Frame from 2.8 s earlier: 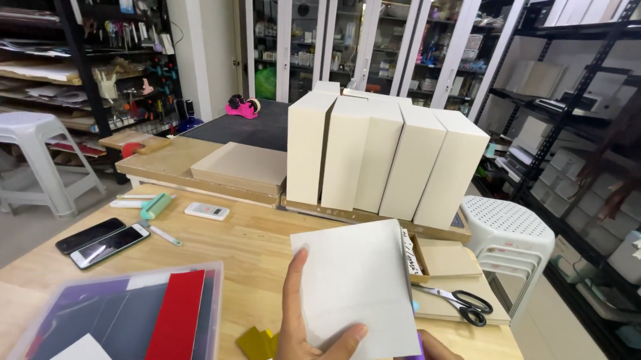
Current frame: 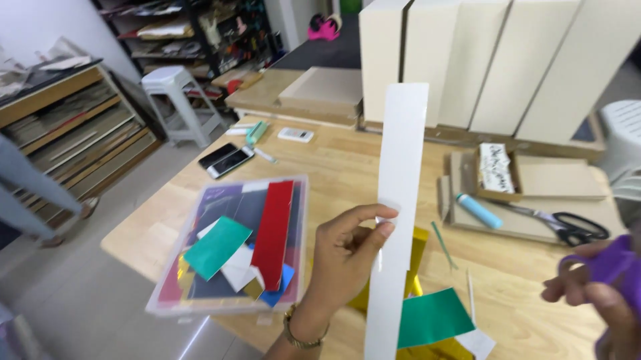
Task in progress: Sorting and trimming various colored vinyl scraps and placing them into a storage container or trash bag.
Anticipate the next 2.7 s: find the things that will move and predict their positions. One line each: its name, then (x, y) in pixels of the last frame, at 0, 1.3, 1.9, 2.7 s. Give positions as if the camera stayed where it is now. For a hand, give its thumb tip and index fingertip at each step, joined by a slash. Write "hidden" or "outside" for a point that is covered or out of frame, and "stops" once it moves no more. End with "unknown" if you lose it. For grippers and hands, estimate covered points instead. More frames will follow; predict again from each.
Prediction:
purple-handled scissors: (611, 268) (532, 321) (527, 315) (538, 319)
long white vinyl strip: (398, 215) (461, 220) (473, 224) (498, 229)
left hand: (390, 226)/(394, 215) (419, 274)/(438, 236) (429, 286)/(455, 241) (446, 285)/(459, 254)
right hand: (591, 277)/(581, 252) (561, 352)/(536, 326) (557, 358)/(537, 334) outside/(539, 330)

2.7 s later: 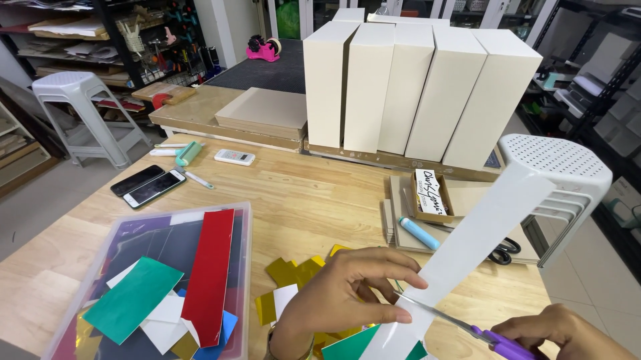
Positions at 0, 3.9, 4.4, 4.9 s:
purple-handled scissors: (481, 334) hidden (544, 294) (525, 286)
long white vinyl strip: (456, 258) (221, 268) stops
green vinyl rectangle: (353, 347) (353, 347) (353, 347) (384, 350)
left hand: (410, 318)/(420, 284) (306, 337)/(299, 312) outside/(469, 350) outside/(347, 356)

